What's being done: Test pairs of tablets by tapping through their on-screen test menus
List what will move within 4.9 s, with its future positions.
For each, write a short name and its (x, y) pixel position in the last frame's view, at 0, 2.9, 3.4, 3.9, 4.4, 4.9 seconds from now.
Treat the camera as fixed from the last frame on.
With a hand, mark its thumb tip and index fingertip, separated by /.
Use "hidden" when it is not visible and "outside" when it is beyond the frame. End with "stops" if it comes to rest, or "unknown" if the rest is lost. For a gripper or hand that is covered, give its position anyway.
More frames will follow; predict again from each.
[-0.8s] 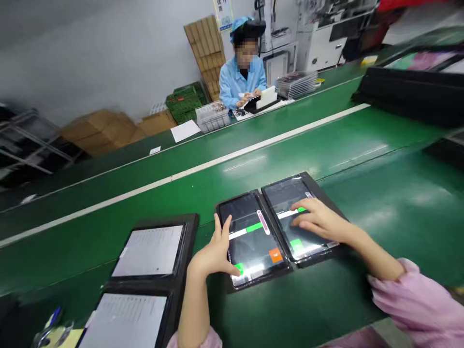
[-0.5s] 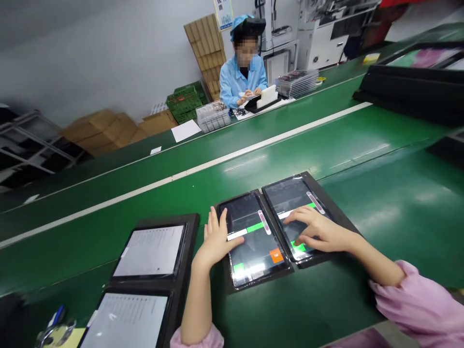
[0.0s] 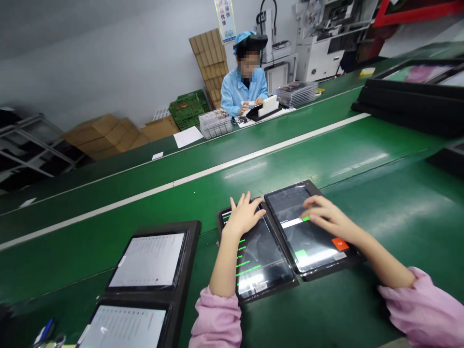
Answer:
black tray with two tablets: (284, 240) (335, 152) stops
black tray with two tablets: (141, 295) (141, 295) (143, 325) (217, 295) (230, 289) (275, 290)
right hand: (307, 216)/(298, 220) (350, 170)/(347, 178) unknown

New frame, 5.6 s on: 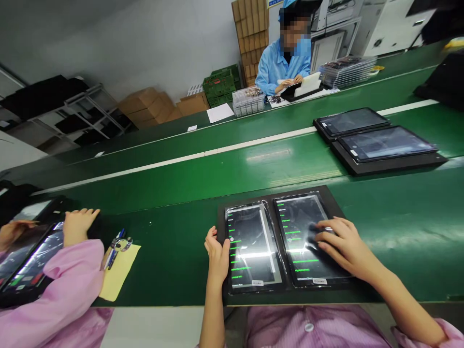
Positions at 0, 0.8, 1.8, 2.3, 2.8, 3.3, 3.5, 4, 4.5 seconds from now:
left hand: (225, 239)/(215, 228) (226, 244)/(219, 228) (237, 203)/(240, 198) (259, 214)/(259, 204) (258, 213)/(260, 204) (253, 211)/(261, 204) (256, 201)/(265, 201) (256, 204)/(266, 204) (254, 208)/(266, 204)
right hand: (321, 241)/(314, 242) (329, 242)/(319, 237) (309, 196)/(305, 189) (304, 199)/(297, 185) (305, 199)/(300, 184) (307, 199)/(300, 186) (307, 193)/(302, 185) stops

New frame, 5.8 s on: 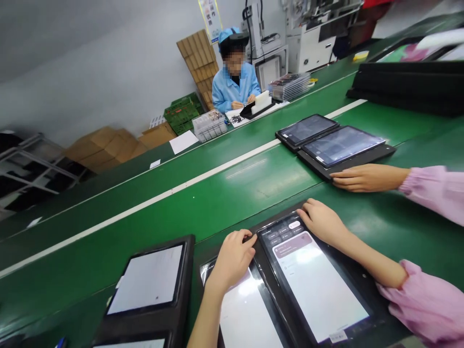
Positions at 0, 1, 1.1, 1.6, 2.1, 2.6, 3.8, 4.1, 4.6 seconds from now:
left hand: (255, 246)/(259, 239) (243, 273)/(241, 231) (245, 280)/(242, 232) (199, 308)/(195, 292) (256, 273)/(245, 241) (245, 259)/(242, 237) (250, 247)/(248, 237) (248, 247)/(248, 237) (239, 235)/(247, 230)
right hand: (297, 210)/(304, 219) (299, 235)/(293, 205) (303, 251)/(292, 210) (334, 237)/(324, 232) (333, 231)/(329, 214) (330, 230)/(326, 217) (321, 213)/(316, 214) (320, 213)/(315, 214) (324, 216)/(321, 216)

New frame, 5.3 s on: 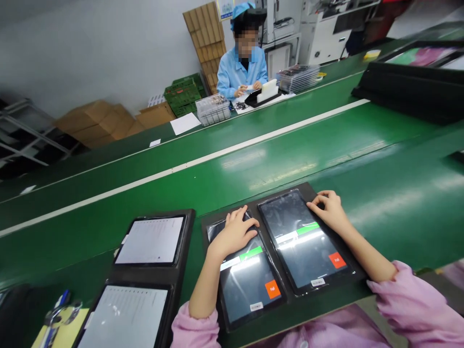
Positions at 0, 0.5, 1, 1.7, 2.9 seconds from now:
left hand: (255, 232)/(258, 229) (254, 227)/(258, 230) (250, 222)/(255, 225) (253, 223)/(257, 227) (227, 207)/(230, 195)
right hand: (306, 201)/(313, 208) (307, 202)/(311, 207) (309, 203)/(308, 203) (311, 201)/(313, 199) (304, 292)/(299, 290)

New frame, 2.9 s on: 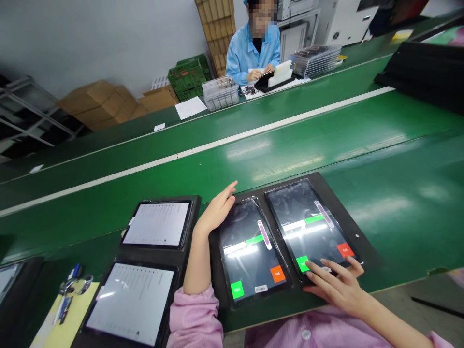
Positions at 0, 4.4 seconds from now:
black tray with two tablets: (149, 259) (154, 269)
left hand: (234, 195)/(236, 183) (59, 343)/(82, 342)
right hand: (309, 281)/(304, 279) (332, 187)/(335, 194)

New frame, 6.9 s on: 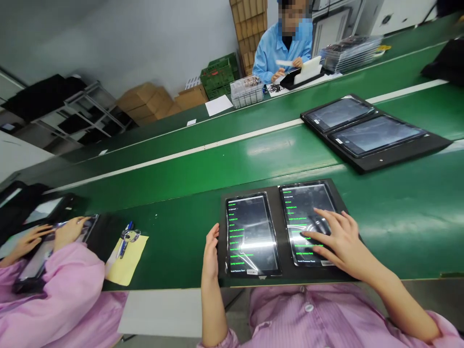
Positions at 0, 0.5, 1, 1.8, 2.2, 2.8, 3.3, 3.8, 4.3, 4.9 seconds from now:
left hand: (215, 237)/(216, 225) (232, 239)/(220, 223) (221, 246)/(223, 233) (239, 216)/(241, 204) (255, 193)/(259, 195) (258, 204)/(261, 195) (254, 198)/(260, 193) (256, 189)/(262, 192) (263, 178)/(260, 190) (279, 201)/(277, 193)
right hand: (311, 242)/(302, 233) (325, 239)/(318, 230) (319, 233)/(311, 226) (329, 200)/(324, 190) (310, 181)/(307, 174) (310, 185)/(309, 172) (311, 184)/(308, 172) (312, 175)/(311, 169) (315, 173)/(314, 174) (317, 176)/(318, 186)

